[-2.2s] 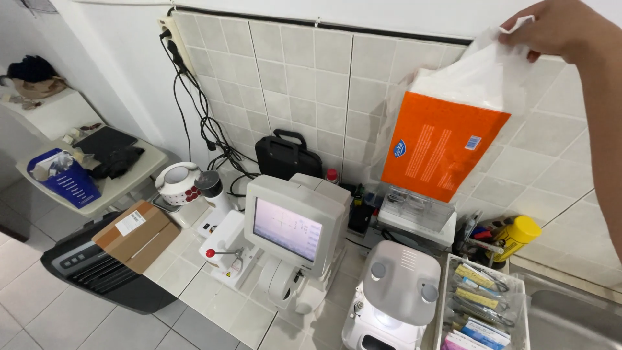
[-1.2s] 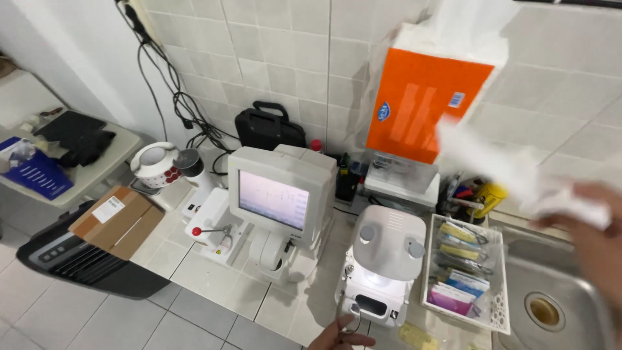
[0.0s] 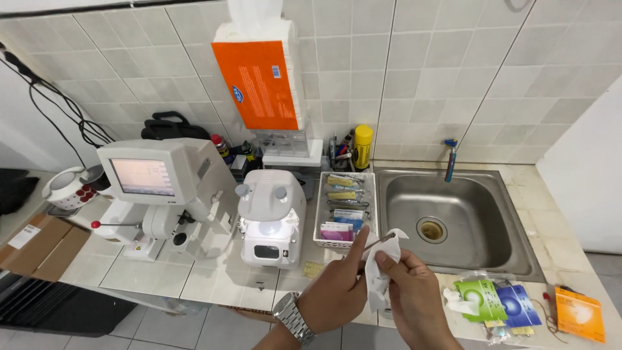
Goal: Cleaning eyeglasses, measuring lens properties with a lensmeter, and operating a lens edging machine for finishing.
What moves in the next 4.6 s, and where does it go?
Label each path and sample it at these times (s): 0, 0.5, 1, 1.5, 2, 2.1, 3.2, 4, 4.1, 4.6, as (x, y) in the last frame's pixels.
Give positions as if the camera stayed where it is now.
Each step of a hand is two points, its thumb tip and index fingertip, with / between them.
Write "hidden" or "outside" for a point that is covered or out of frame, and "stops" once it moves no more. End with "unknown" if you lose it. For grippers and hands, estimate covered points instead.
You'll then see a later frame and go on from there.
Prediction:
white tissue: (381, 269) (395, 277) (386, 278) (383, 276) (393, 277) (393, 284) (364, 290) (370, 297) (367, 297) (376, 290)
thin metal-framed eyeglasses: (374, 248) (383, 259) (373, 262) (368, 265) (366, 268) (360, 267) (370, 246) (371, 248) (370, 249) (369, 253)
left hand: (367, 274)/(366, 224) (378, 282)/(372, 232) (370, 285)/(364, 237) (362, 285)/(357, 235) (358, 274)/(364, 242) (355, 268)/(361, 237) (365, 252)/(363, 214) (372, 253)/(367, 233) stops
right hand: (381, 254)/(379, 250) (390, 263)/(384, 249) (386, 259)/(379, 252) (383, 261)/(375, 252) (415, 256)/(387, 256) (417, 258)/(390, 259) (364, 265)/(358, 257) (368, 278)/(364, 264) (367, 280)/(363, 267) (375, 271)/(369, 263)

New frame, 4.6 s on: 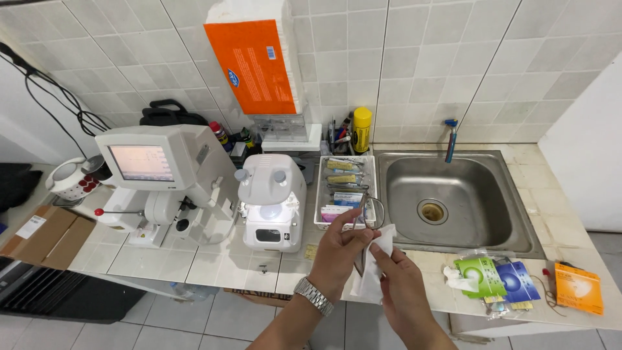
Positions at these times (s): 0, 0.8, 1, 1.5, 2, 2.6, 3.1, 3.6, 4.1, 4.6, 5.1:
white tissue: (374, 262) (379, 315) (382, 281) (369, 208) (369, 212) (367, 206) stops
thin metal-framed eyeglasses: (366, 227) (273, 272) (266, 252) (236, 224) (236, 218) (252, 214) (378, 248) (377, 233) (342, 208) (320, 216) (312, 219)
clear plastic sleeve with yellow label: (310, 252) (310, 252) (310, 252) (310, 252) (310, 252) (310, 252) (343, 242) (334, 231) (314, 225) (319, 223) (318, 219)
left hand: (370, 231)/(364, 211) (256, 273)/(263, 277) (254, 261)/(258, 263) (239, 229)/(242, 230) (239, 230)/(245, 234) (268, 226)/(265, 223) (346, 249)/(339, 234) (335, 234)/(333, 237) (310, 221)/(316, 233) (322, 222)/(328, 224) (317, 219)/(320, 225)
right hand: (372, 245)/(367, 238) (385, 302)/(381, 290) (378, 270)/(386, 257) (376, 207)/(375, 201) (376, 212)/(382, 211) (312, 203)/(311, 197) (423, 272)/(417, 274) (416, 244)/(410, 247) (375, 204)/(368, 207) (340, 208)/(337, 217) (333, 225)/(326, 226)

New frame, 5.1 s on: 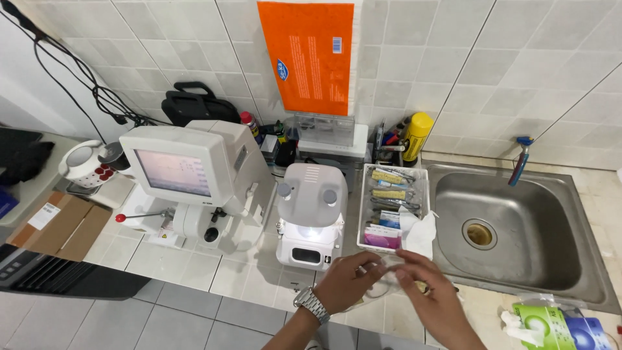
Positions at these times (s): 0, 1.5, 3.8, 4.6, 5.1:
thin metal-framed eyeglasses: (387, 277) (407, 323) (617, 216) stops
clear plastic sleeve with yellow label: (385, 267) (397, 330) (612, 216) stops
left hand: (382, 266)/(383, 271) (407, 290)/(402, 304) (403, 329)/(402, 334) (396, 332)/(392, 316) unknown
right hand: (400, 274)/(389, 271) (410, 303)/(408, 309) (572, 328)/(564, 315) (425, 333)/(439, 307) outside

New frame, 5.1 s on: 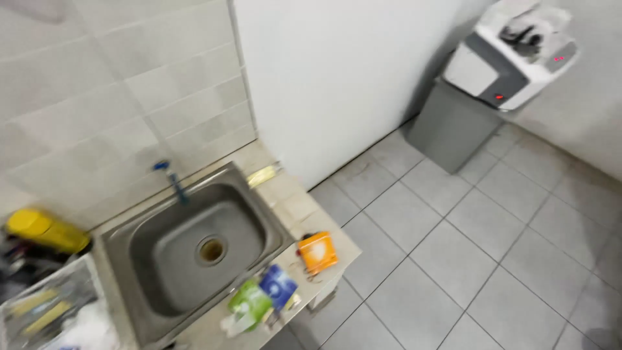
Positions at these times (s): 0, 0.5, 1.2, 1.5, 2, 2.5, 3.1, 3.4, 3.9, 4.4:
round lens blank with white block: hidden hidden (363, 333) (422, 303) (585, 227) outside outside outside (578, 28) (553, 33)
small clear template lens with black marking: hidden hidden hidden hidden (529, 228) outside outside outside (583, 40) (566, 62)
right hand: (327, 340)/(325, 326) (351, 328)/(338, 327) (361, 319)/(355, 325) (434, 293)/(417, 292) (620, 227)/(602, 221) outside outside outside (590, 27)/(590, 27) (564, 32)/(562, 32)

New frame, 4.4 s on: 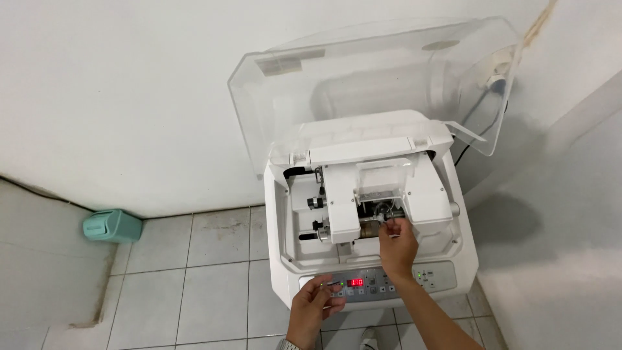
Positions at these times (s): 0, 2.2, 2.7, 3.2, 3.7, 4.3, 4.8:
round lens blank with white block: (387, 215) hidden hidden (391, 233) stops
small clear template lens with black marking: (331, 285) hidden hidden hidden (343, 267) hidden hidden
black clamp knob: (317, 225) hidden hidden (321, 243) (314, 236) (310, 238) (309, 238)

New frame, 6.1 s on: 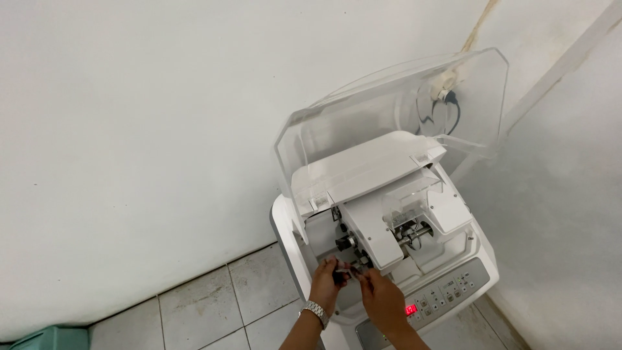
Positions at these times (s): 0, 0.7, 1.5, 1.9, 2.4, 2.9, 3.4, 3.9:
small clear template lens with black marking: (357, 272) (378, 276) (361, 277) (359, 271) stops
left hand: (334, 259)/(341, 262) (345, 266)/(355, 280) (351, 277)/(359, 289) (351, 271)/(357, 289) (349, 271)/(357, 261) (350, 269)/(357, 259) (351, 272)/(361, 268) (399, 329)/(408, 327)
right hand: (361, 279)/(361, 278) (379, 292)/(372, 284) (368, 288)/(367, 295) (364, 273)/(366, 278) (364, 275)/(370, 283) (364, 272)/(370, 281) (371, 284)/(374, 281) (403, 326)/(403, 325)

